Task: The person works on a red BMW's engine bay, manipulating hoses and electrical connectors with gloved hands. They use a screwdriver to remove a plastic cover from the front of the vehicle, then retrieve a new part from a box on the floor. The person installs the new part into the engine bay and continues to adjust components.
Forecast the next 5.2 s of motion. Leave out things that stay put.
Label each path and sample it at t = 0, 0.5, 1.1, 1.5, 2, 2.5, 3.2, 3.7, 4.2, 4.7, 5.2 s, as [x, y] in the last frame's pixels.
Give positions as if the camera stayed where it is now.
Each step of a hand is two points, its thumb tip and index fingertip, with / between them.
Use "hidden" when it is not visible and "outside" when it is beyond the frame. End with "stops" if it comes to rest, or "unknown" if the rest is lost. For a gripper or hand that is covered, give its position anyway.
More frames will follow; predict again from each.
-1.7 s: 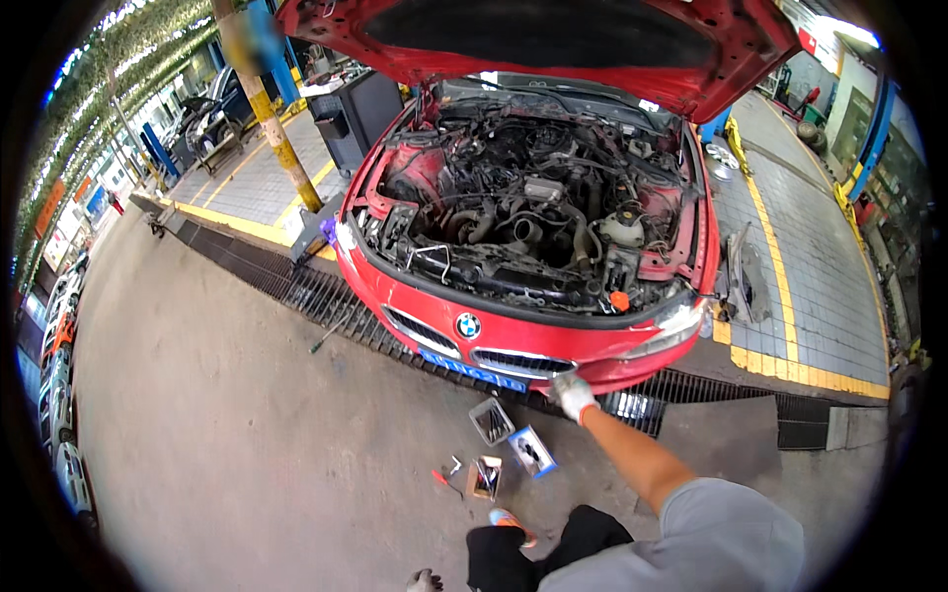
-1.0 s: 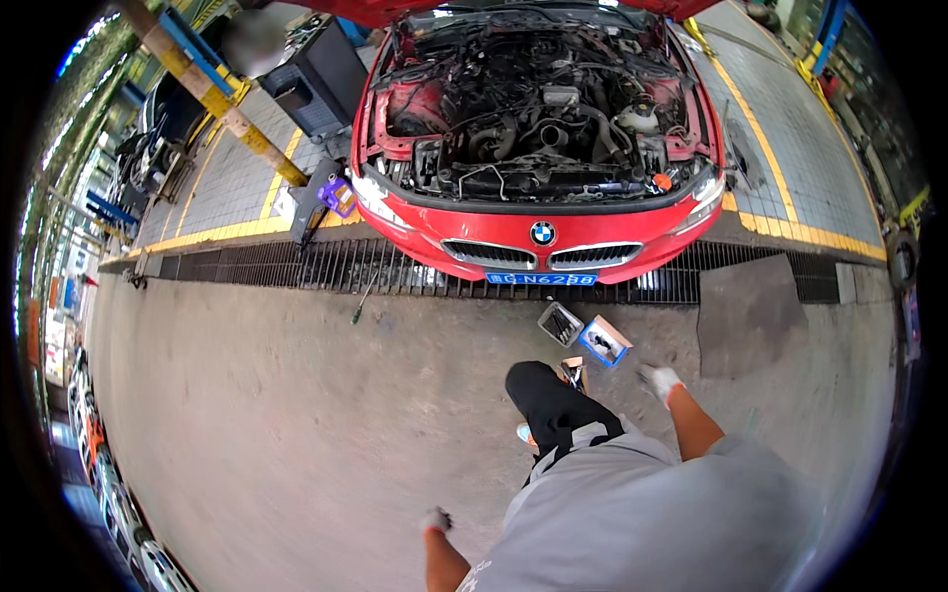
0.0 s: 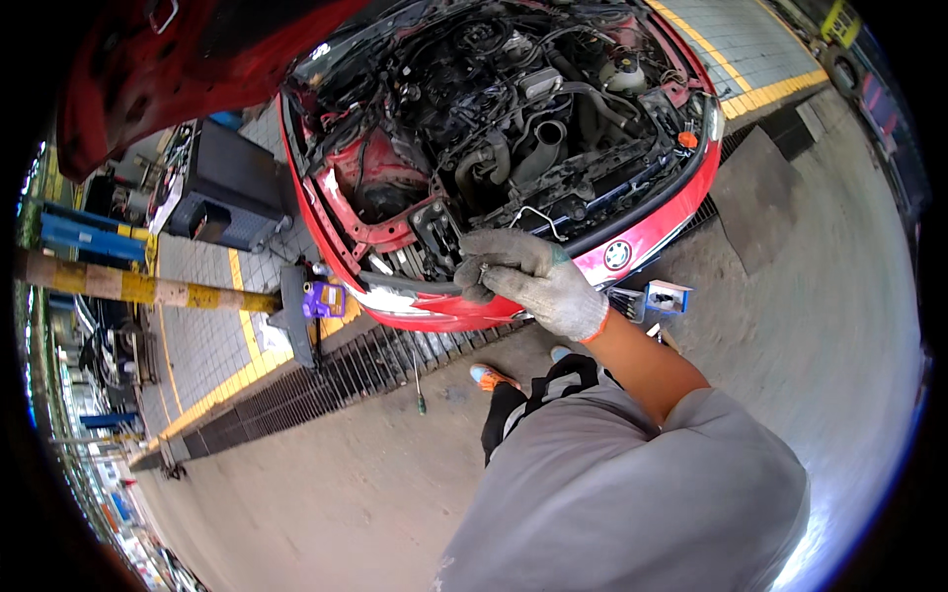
small metal bolt: [484, 272] [430, 264] hidden hidden hidden hidden hidden hidden hidden hidden hidden
left hand: [473, 477]/[477, 478] [350, 388]/[353, 389] [411, 428]/[414, 431] [362, 346]/[369, 350] [354, 123]/[346, 119] [357, 127]/[350, 125] [355, 130]/[349, 126] [353, 132]/[347, 127] [351, 131]/[347, 128] [350, 132]/[346, 129] [421, 48]/[420, 38]
right hand: [489, 278]/[461, 245] [435, 270]/[422, 240] [478, 245]/[477, 234] [514, 229]/[503, 229] [470, 189]/[469, 189] [450, 28]/[457, 29] [467, 30]/[463, 26] [460, 33]/[461, 33] [463, 29]/[457, 26] [466, 20]/[454, 14] [448, 28]/[448, 20]

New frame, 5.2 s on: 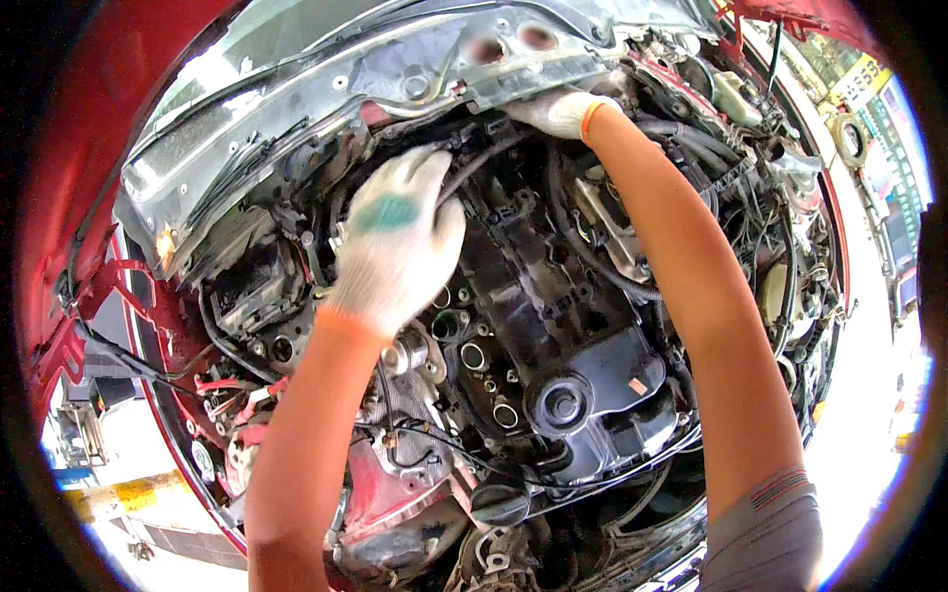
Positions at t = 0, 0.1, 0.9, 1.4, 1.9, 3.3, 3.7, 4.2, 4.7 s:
left hand: [448, 200]/[443, 154] [442, 168]/[431, 135] [441, 161]/[429, 130] [437, 162]/[437, 127] [440, 163]/[439, 128] stops
right hand: [498, 105]/[492, 76] [493, 118]/[488, 89] [505, 121]/[498, 96] [521, 89]/[515, 66] [500, 94]/[490, 76] [486, 96]/[483, 74] [485, 95]/[480, 75] [483, 97]/[483, 78] [465, 113]/[474, 84]

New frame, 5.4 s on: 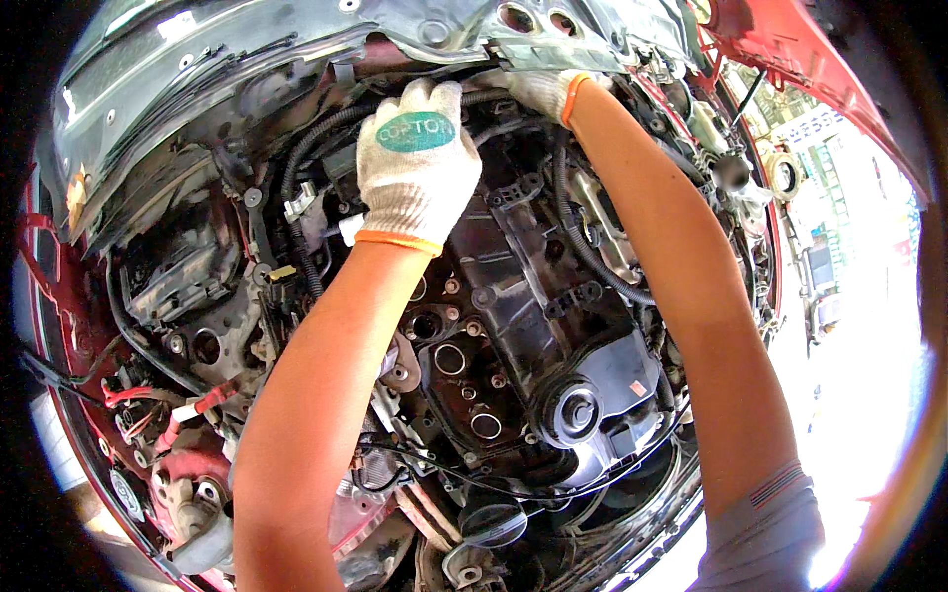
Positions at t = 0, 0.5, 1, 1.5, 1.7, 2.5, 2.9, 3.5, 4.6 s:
black corrugated wiring harness: [468, 98] [467, 96] [468, 88] [458, 89] [452, 86] [463, 81] [454, 80] [453, 76] [445, 78]
left hand: [448, 117]/[450, 91] [448, 116]/[450, 91] [438, 115]/[449, 84] [422, 110]/[440, 84] [420, 107]/[438, 82] [427, 112]/[440, 89] [417, 111]/[430, 92] [425, 110]/[440, 93] [427, 114]/[439, 96]
right hand: [477, 85]/[490, 49] [480, 80]/[490, 45] [483, 72]/[489, 39] [479, 68]/[481, 37] [478, 66]/[476, 34] [489, 60]/[474, 31] [494, 63]/[477, 34] [500, 63]/[481, 37] [499, 66]/[484, 45]

